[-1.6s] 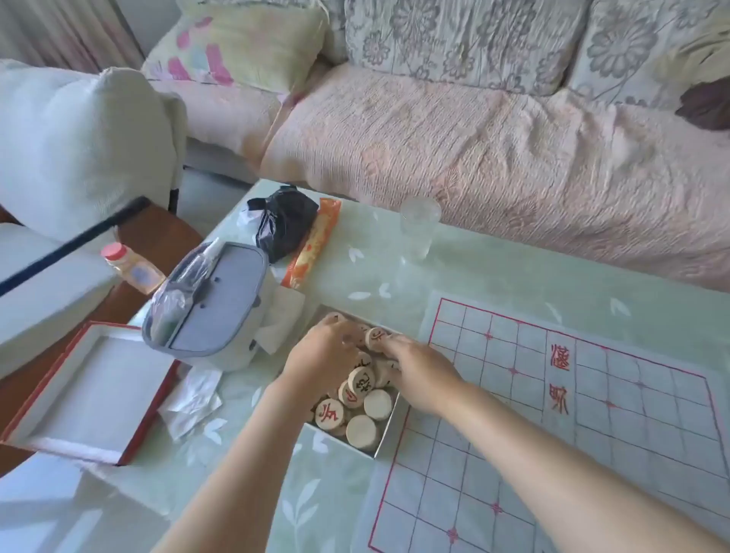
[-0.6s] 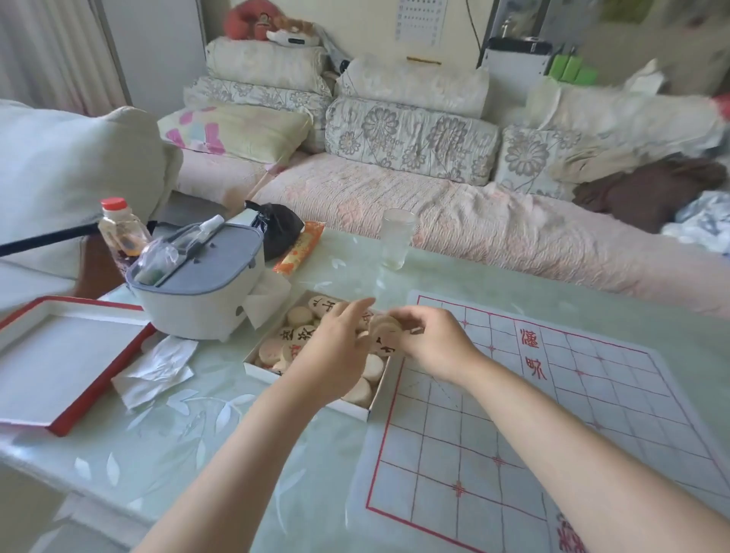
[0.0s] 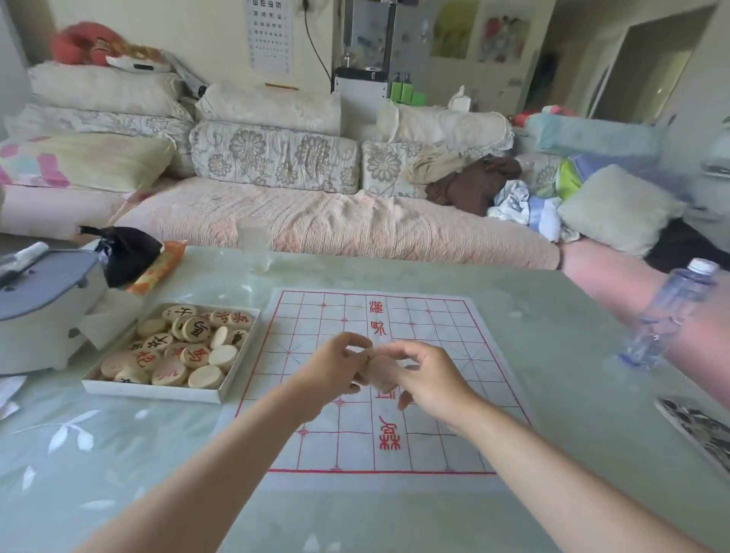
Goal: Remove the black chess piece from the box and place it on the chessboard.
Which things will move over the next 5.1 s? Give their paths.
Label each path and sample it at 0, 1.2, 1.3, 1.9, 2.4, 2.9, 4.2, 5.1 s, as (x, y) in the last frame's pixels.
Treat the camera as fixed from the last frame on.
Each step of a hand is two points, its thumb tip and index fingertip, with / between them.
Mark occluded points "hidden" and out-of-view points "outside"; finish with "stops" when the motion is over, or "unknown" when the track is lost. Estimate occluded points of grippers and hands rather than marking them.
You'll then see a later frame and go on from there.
round wooden black cannon piece: (384, 372) (456, 338) (452, 319) (428, 303) hidden hidden (433, 309) (433, 309)
round wooden black soldier piece: (365, 367) (397, 353) (388, 348) (371, 327) (393, 313) (404, 297) stops
round wooden black horse piece: (197, 328) (197, 328) (197, 328) (197, 328) (197, 328) (197, 328) hidden (152, 332)
left hand: (367, 351)/(370, 347) (405, 360)/(399, 340) (394, 356)/(391, 333) (377, 331)/(371, 310) (375, 325)/(366, 315) (359, 343)/(349, 323) (174, 333)/(178, 313) (132, 333)/(146, 312)
right hand: (382, 369)/(373, 355) (448, 338)/(461, 337) (445, 322)/(456, 318) (421, 305)/(415, 301) (385, 318)/(395, 315) (398, 296)/(406, 295) (211, 322)/(196, 322) (180, 335)/(200, 323)

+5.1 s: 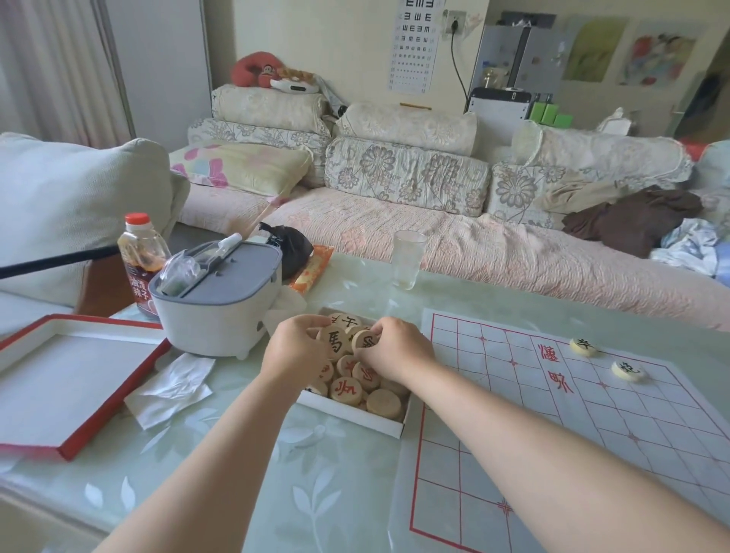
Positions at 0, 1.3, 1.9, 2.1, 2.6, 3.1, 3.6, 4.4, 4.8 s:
round wooden black horse piece: (365, 341) (699, 390) (690, 387) (688, 385) (682, 383) stops
round wooden black horse piece: (333, 340) (630, 405) (648, 396) (683, 400) outside outside outside stops
left hand: (318, 338)/(331, 318) (627, 391)/(639, 384) (660, 387)/(656, 376) (688, 400)/(681, 392) outside outside (574, 450)/(562, 431) (343, 350)/(349, 329) (342, 342)/(353, 316)
right hand: (354, 348)/(370, 337) (707, 390)/(711, 386) (688, 372)/(671, 360) (679, 399)/(678, 384) outside outside (627, 475)/(613, 463) (406, 357)/(403, 356) (388, 363)/(402, 353)

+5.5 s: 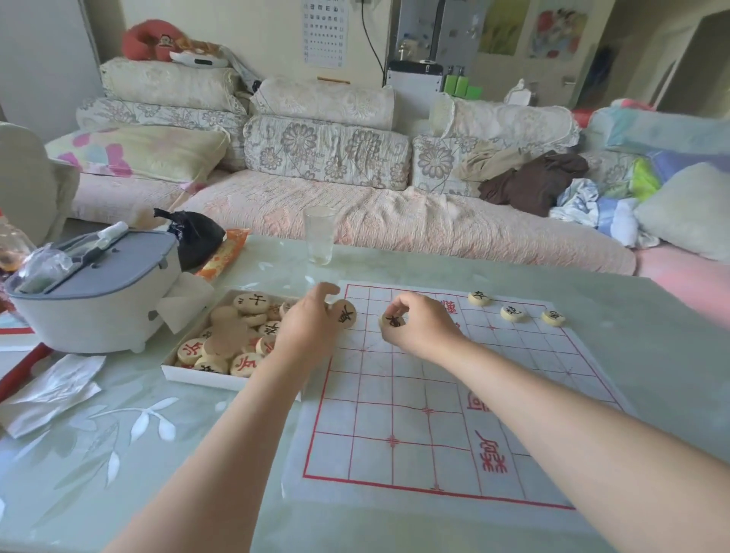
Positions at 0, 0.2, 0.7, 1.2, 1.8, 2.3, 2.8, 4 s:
round wooden black chariot piece: (394, 323) (464, 342) (548, 374) (556, 332) (542, 292) (543, 298) stops
round wooden black chariot piece: (342, 314) (419, 340) (508, 375) (516, 340) (497, 321) (509, 317) (567, 340) hidden
left hand: (334, 300)/(335, 287) (404, 329)/(419, 319) (490, 358)/(496, 355) (511, 337)/(502, 329) (494, 319)/(490, 309) (509, 324)/(501, 303) (545, 335)/(544, 322) (640, 482)/(624, 445)
right hand: (384, 324)/(386, 319) (456, 348)/(456, 343) (538, 377)/(539, 373) (552, 329)/(557, 328) (538, 291)/(546, 294) (536, 301)/(526, 301) (560, 333)/(550, 330) (702, 488)/(722, 500)

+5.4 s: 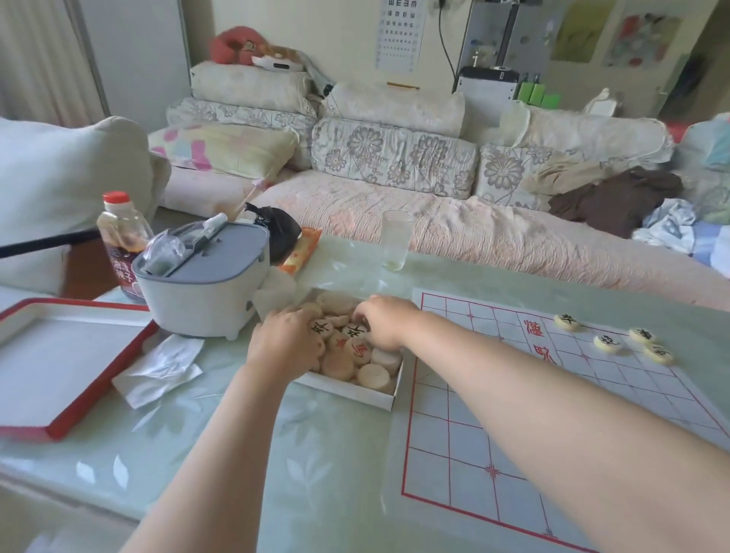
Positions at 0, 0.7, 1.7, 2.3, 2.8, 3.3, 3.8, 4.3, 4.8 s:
round wooden black soldier piece: (356, 332) (377, 315) (632, 394) (626, 398) (620, 401) stops
round wooden black soldier piece: hidden (323, 301) (553, 414) (567, 383) (608, 365) (587, 352) stops
left hand: (304, 331)/(320, 310) (323, 322)/(323, 307) (561, 396)/(564, 393) (579, 378)/(559, 377) (545, 395)/(538, 372) (546, 404)/(531, 372) (457, 335)/(456, 327) (307, 326)/(310, 312) (307, 322)/(306, 303)
right hand: (369, 330)/(353, 318) (375, 329)/(382, 305) (623, 403)/(636, 388) (579, 401)/(580, 377) (602, 367)/(613, 357) (579, 354)/(589, 349) (496, 336)/(487, 328) (363, 325)/(351, 314) (331, 303)/(340, 272)

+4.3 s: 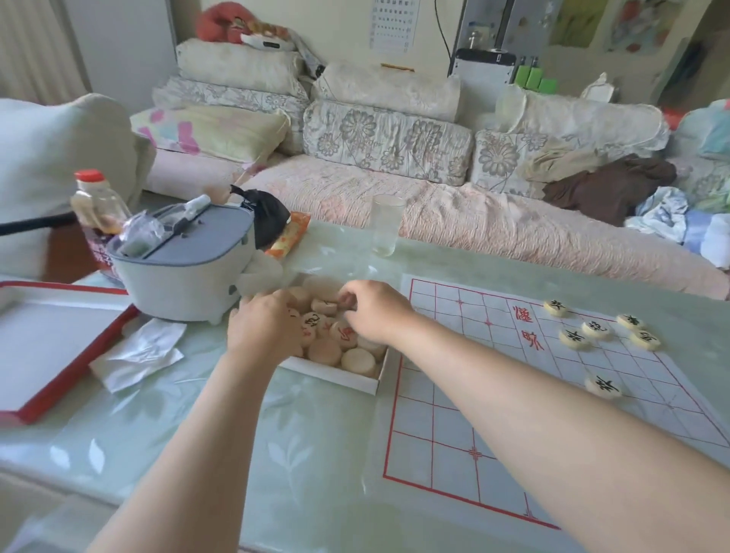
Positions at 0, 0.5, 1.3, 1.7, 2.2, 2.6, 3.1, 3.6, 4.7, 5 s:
round wooden black advisor piece: (329, 288) (329, 288) (327, 293) (326, 296) (466, 316) (625, 373) outside hidden outside outside
round wooden black advisor piece: (312, 284) (312, 284) (290, 291) (291, 293) (424, 315) (548, 393) (648, 436) (645, 414) (675, 380) (677, 381)
left hand: (290, 311)/(294, 297) (291, 306)/(291, 288) (278, 289)/(277, 272) (274, 293)/(280, 271) (422, 313)/(431, 294) (572, 382)/(578, 382) (684, 425)/(686, 421) (675, 415)/(670, 407) (635, 389)/(630, 380) (605, 374)/(602, 351)
right hand: (348, 310)/(336, 299) (317, 289)/(326, 257) (315, 300)/(330, 295) (314, 299)/(329, 281) (458, 317)/(468, 308) (624, 378)/(631, 371) outside (724, 437)/(722, 414) (694, 382)/(690, 378) (661, 360)/(652, 358)

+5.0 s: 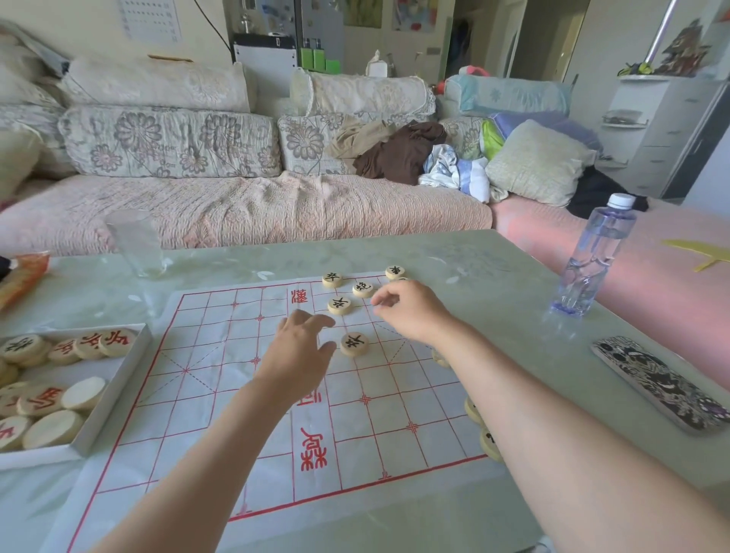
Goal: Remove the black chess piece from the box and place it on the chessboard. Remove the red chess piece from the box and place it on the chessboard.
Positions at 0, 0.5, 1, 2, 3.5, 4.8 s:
round wooden red soldier piece: (117, 341) (117, 341) (105, 343) (78, 347) (366, 342) (243, 359)
round wooden red soldier piece: (90, 344) (90, 344) (90, 344) (55, 350) (291, 393) (199, 392)
left hand: (332, 337)/(333, 315) (142, 365)/(164, 345) (9, 397)/(45, 355) (18, 392)/(38, 351) (267, 385)/(289, 377) (187, 409)/(188, 372)
right hand: (378, 307)/(372, 307) (183, 351)/(176, 346) (94, 360)/(84, 345) (79, 355)/(74, 339) (344, 366)/(357, 337) (228, 363)/(248, 361)

